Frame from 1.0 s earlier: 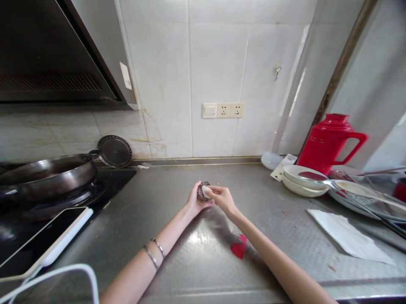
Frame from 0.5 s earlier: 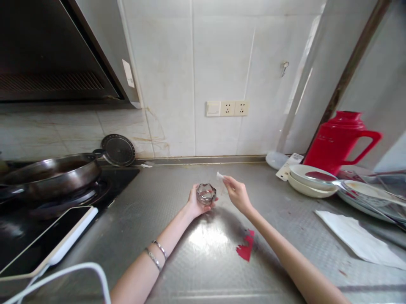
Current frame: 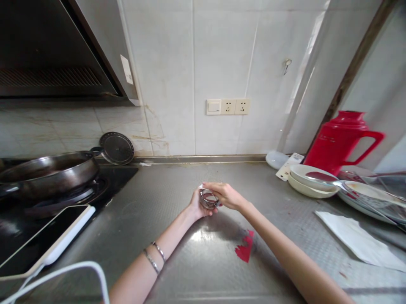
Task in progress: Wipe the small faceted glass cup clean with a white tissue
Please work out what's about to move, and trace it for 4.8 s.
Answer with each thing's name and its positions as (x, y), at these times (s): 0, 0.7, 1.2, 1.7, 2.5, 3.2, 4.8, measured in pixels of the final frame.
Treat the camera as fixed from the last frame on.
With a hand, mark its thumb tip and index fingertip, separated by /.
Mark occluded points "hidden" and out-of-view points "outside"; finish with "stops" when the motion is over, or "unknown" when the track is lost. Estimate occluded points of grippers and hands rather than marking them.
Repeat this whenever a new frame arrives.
small faceted glass cup: (209, 198) (203, 192) (200, 189) (208, 188) (206, 192) (199, 188) (203, 188)
small folded white tissue: (202, 187) (206, 186) (205, 188) (199, 193) (212, 183) (202, 191) (195, 195)
left hand: (205, 185)/(216, 195) (200, 184)/(212, 188) (195, 183)/(202, 184) (201, 184)/(210, 188) (201, 183)/(213, 185) (194, 182)/(202, 182) (197, 186)/(207, 185)
right hand: (214, 191)/(201, 187) (220, 193)/(206, 188) (214, 200)/(200, 191) (210, 200)/(197, 193) (226, 191)/(210, 184) (218, 196)/(203, 191) (205, 205)/(192, 199)

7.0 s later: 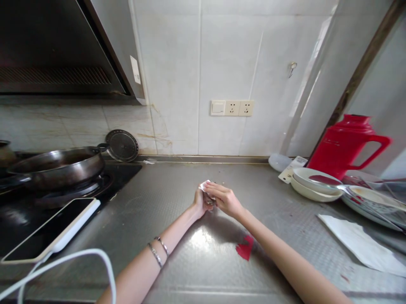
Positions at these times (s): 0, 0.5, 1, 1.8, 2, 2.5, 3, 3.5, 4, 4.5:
small faceted glass cup: (209, 198) (208, 190) (203, 187) (209, 191) (211, 192) (213, 192) (217, 188) (212, 185) (207, 187) (209, 192)
small folded white tissue: (204, 186) (212, 180) (209, 182) (221, 193) (223, 195) (224, 192) (226, 183) (225, 181) (222, 184) (209, 181)
left hand: (207, 182)/(215, 189) (203, 181)/(215, 184) (197, 181)/(207, 181) (203, 181)/(216, 185) (206, 182)/(219, 187) (205, 181)/(218, 187) (223, 201)/(213, 176) (219, 196)/(210, 178) (214, 200)/(207, 179) (213, 207)/(210, 182)
right hand: (215, 194)/(203, 190) (223, 187)/(212, 184) (218, 184)/(211, 182) (219, 183)/(217, 190) (218, 186)/(218, 195) (218, 183)/(219, 194) (219, 182)/(224, 189) (225, 176)/(223, 184) (224, 184)/(221, 180) (216, 186)/(209, 183)

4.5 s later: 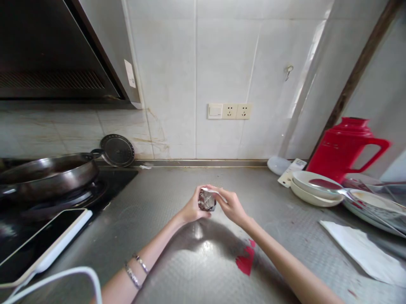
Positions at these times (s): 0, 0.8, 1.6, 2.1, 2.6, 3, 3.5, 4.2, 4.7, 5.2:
small folded white tissue: (207, 189) (212, 193) (206, 198) (207, 197) (209, 194) (204, 197) (213, 190) (206, 197) (209, 196) (215, 191)
right hand: (214, 195)/(206, 191) (216, 198)/(207, 193) (215, 204)/(205, 197) (216, 203)/(207, 197) (215, 198)/(207, 195) (211, 205)/(202, 199) (218, 194)/(211, 193) (215, 203)/(205, 197) (216, 201)/(206, 197) (218, 193)/(213, 197)

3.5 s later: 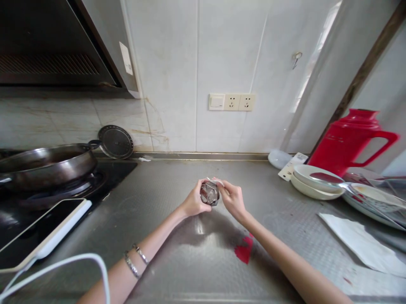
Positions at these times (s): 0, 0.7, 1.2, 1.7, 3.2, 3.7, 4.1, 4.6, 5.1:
small folded white tissue: (213, 182) (206, 188) (208, 187) (215, 183) (207, 186) (204, 187) (207, 185) (213, 183) (216, 182)
left hand: (211, 210)/(210, 183) (210, 210)/(211, 185) (211, 211)/(211, 187) (214, 212)/(210, 186) (215, 208)/(209, 185) (217, 207)/(209, 184) (218, 209)/(211, 185) (217, 207)/(210, 184) (218, 204)/(213, 187)
right hand: (217, 185)/(211, 184) (215, 194)/(205, 188) (216, 192)/(206, 188) (218, 185)/(212, 188) (216, 193)/(206, 185) (215, 196)/(203, 189) (218, 193)/(205, 187) (219, 188)/(210, 183) (221, 187)/(213, 182)

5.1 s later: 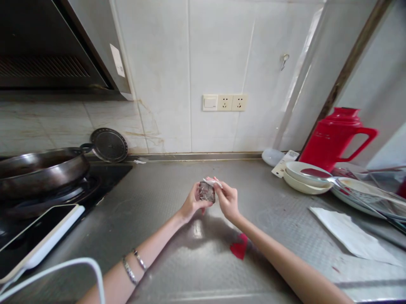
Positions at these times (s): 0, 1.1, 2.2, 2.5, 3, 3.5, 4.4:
small folded white tissue: (211, 182) (211, 180) (208, 180) (199, 185) (207, 179) (207, 178) (204, 181)
right hand: (215, 186)/(207, 182) (216, 184)/(209, 180) (212, 182)/(206, 182) (210, 192)/(199, 187) (212, 183)/(205, 179) (213, 182)/(205, 179) (213, 186)/(203, 181)

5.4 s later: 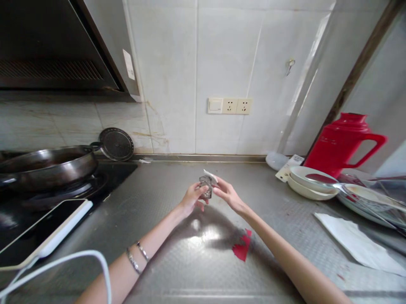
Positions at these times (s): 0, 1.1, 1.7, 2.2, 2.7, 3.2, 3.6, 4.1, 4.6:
small faceted glass cup: (205, 187) (205, 190) (208, 197) (208, 198) (207, 199) (210, 199) (208, 191) stops
small folded white tissue: (210, 176) (208, 179) (204, 186) (204, 188) (203, 190) (203, 190) (212, 178) (206, 181) (207, 182)
left hand: (208, 186)/(209, 187) (215, 201)/(208, 181) (216, 208)/(211, 185) (218, 208)/(211, 186) (217, 208)/(212, 187) (220, 209)/(214, 187) (219, 204)/(207, 185) stops
right hand: (212, 190)/(207, 176) (212, 183)/(207, 178) (213, 194)/(202, 188) (213, 194)/(203, 190) (211, 200)/(200, 193) (214, 195)/(204, 191) (215, 183)/(209, 177) (215, 188)/(206, 182) (216, 187)/(208, 184)

